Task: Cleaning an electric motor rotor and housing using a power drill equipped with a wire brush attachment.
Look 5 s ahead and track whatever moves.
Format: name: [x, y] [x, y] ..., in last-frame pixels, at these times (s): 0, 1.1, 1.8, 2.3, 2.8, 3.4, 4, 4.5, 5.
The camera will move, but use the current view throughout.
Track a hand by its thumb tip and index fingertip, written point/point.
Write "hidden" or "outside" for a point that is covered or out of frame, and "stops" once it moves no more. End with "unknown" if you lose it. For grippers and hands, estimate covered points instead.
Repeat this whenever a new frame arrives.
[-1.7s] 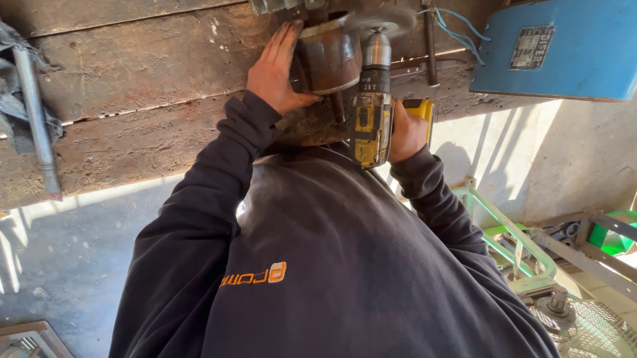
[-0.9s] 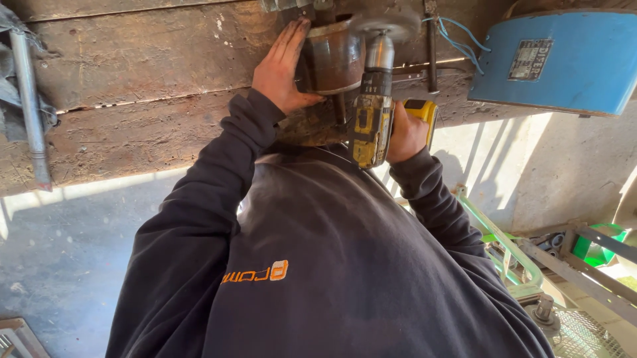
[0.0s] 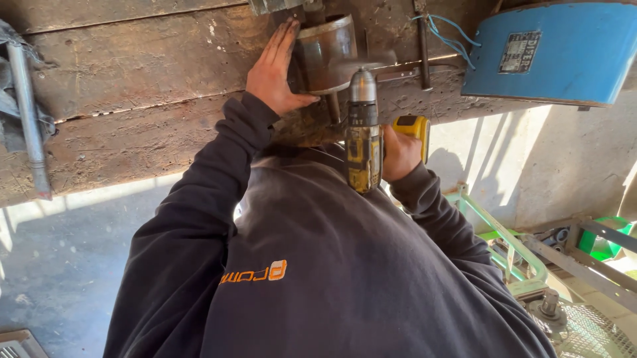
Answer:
yellow and black drill with wire brush: [363, 139] [351, 125] [370, 135] [382, 124] [348, 132] [375, 101] [356, 99] [337, 100] [355, 118]
metal motor rotor with shaft and finned end housing: [324, 50] [318, 48] [344, 48] [333, 45] [326, 34] [330, 40] [327, 35] [318, 26] [316, 45]
left hand: [316, 99]/[294, 22] [313, 85]/[285, 19] [325, 88]/[310, 23] [320, 87]/[299, 18] [320, 78]/[300, 9] [319, 82]/[301, 5] [319, 80]/outside [320, 79]/outside [313, 90]/[274, 27]
right hand: [364, 139]/[374, 126] [354, 134]/[368, 126] [376, 142]/[384, 126] [389, 126]/[398, 118] [357, 129]/[367, 122] [376, 112]/[387, 100] [367, 104]/[374, 95] [347, 104]/[355, 90] [363, 118]/[371, 100]

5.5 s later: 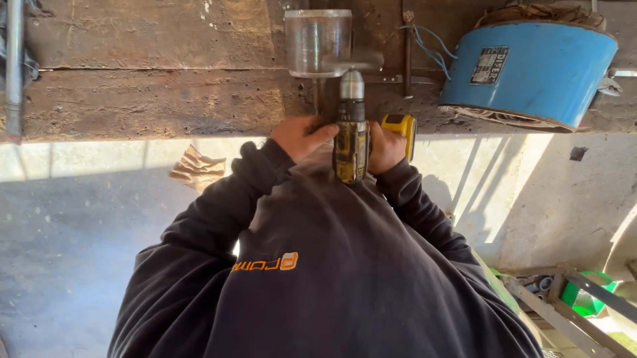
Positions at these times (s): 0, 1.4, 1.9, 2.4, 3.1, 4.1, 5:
yellow and black drill with wire brush: [351, 134] [341, 125] [335, 106] [337, 109] [329, 121] [368, 126] [359, 113]
left hand: [334, 132]/[328, 126] [346, 120]/[345, 107] [340, 98]/[340, 92] [343, 103]/[343, 94] [334, 117]/[333, 109] [384, 131]/[375, 117] [371, 108]/[367, 104]
right hand: [353, 139]/[365, 127] [347, 124]/[358, 116] [342, 111]/[355, 103] [346, 112]/[359, 106] [344, 124]/[353, 118] [365, 139]/[378, 130] [363, 127]/[377, 120]

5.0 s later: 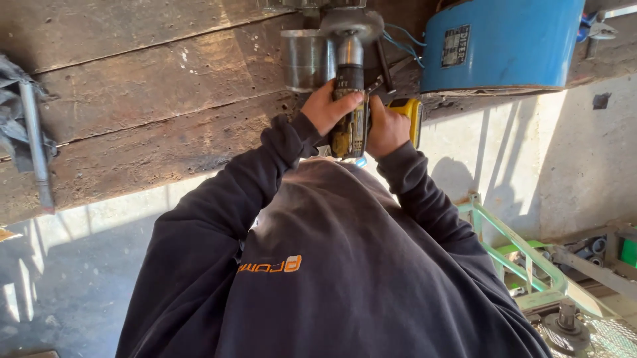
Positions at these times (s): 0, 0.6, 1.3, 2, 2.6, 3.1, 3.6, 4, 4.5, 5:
yellow and black drill with wire brush: [349, 104] [316, 107] [335, 173] [337, 166] [408, 177] [415, 183] [408, 188] [405, 169] [430, 168] [409, 143]
metal motor rotor with shaft and finned end housing: [310, 55] [310, 55] [310, 55] [310, 55] [379, 39] [362, 30] outside outside [341, 19] [301, 47]
left hand: [358, 98]/[357, 95] [321, 103]/[323, 96] [337, 190]/[336, 159] [346, 174]/[346, 158] [383, 94]/[406, 44] [324, 84]/[372, 57] [284, 32]/[338, 22] outside [319, 47]/outside [273, 66]/[279, 23]
right hand: [357, 118]/[369, 109] [326, 119]/[339, 110] [339, 175]/[349, 159] [348, 179]/[356, 159] [397, 189]/[423, 170] [410, 194]/[429, 175] [404, 201]/[421, 185] [398, 182]/[417, 168] [415, 179]/[429, 160] [402, 146]/[415, 129]

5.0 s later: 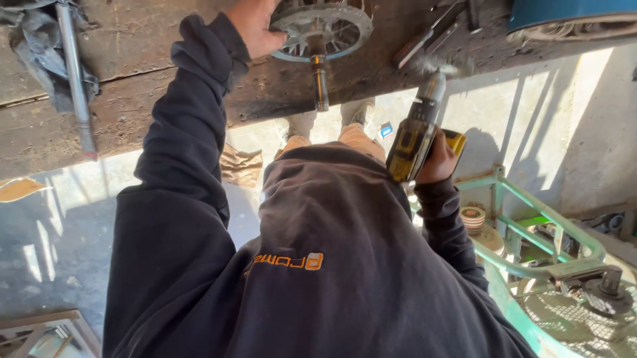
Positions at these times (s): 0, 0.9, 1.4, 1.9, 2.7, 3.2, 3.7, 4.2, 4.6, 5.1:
yellow and black drill with wire brush: [415, 137] [328, 125] [321, 122] [322, 123] [320, 118] [310, 112] [310, 114] [316, 111] [342, 119] [381, 138]
metal motor rotor with shaft and finned end housing: [317, 22] [242, 18] stops
left hand: [285, 37]/outside [318, 137]/[326, 126] [323, 137]/[332, 129] [322, 143]/[331, 138] [317, 130]/[332, 125] [310, 126]/[327, 120] [307, 125]/[325, 118] [311, 122]/[325, 123] [334, 123]/[339, 130] unknown
right hand: [408, 139]/[424, 123] [332, 132]/[344, 110] [329, 134]/[339, 118] [325, 139]/[338, 121] [324, 137]/[342, 118] [319, 131]/[336, 109] [326, 131]/[335, 111] [328, 131]/[340, 118] [345, 137]/[354, 121] [380, 157]/[373, 143]

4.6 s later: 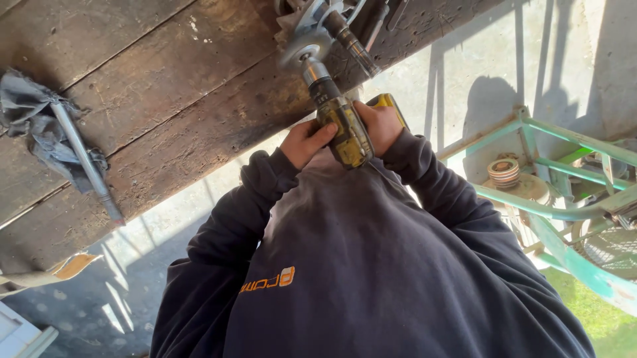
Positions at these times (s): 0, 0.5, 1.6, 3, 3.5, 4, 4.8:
yellow and black drill with wire brush: [338, 116] [384, 121] [402, 105] [363, 140] [397, 162] [376, 130] [379, 120]
metal motor rotor with shaft and finned end housing: [323, 18] [323, 18] [319, 29] [311, 49] [307, 54] [299, 49] [306, 44]
right hand: [347, 133]/[351, 115] [389, 141]/[378, 129] [384, 142]/[381, 126] [374, 169]/[361, 152] [404, 181]/[401, 156] [378, 138]/[380, 123] [373, 137]/[380, 114]

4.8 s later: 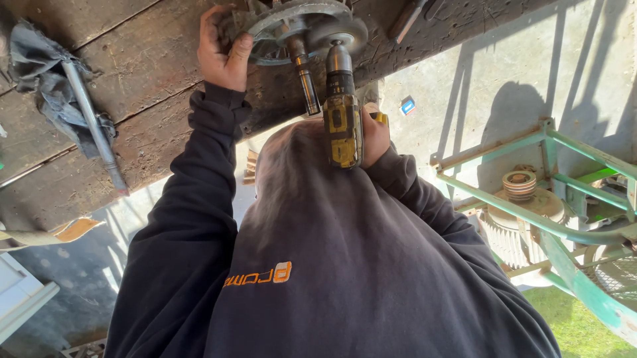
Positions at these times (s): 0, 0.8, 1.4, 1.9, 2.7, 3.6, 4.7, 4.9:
yellow and black drill with wire brush: [342, 114] [337, 108] [333, 111] [334, 107] [336, 101] [356, 103] [354, 100] [359, 96]
metal motor rotor with shaft and finned end housing: [291, 25] [292, 15] [287, 11] [288, 14] [281, 8] [317, 19] [290, 19] [294, 19]
left hand: [250, 38]/[231, 9] [240, 39]/[233, 10] [233, 34]/[224, 1] [223, 33]/outside [237, 20]/outside [304, 24]/outside [254, 54]/[235, 5] [264, 52]/[244, 5]
right hand: [335, 131]/[344, 108] [332, 131]/[344, 106] [331, 134]/[343, 110] [330, 132]/[343, 109] [328, 130]/[342, 104] [341, 124]/[354, 98] [343, 123]/[350, 105] [346, 123]/[352, 104]

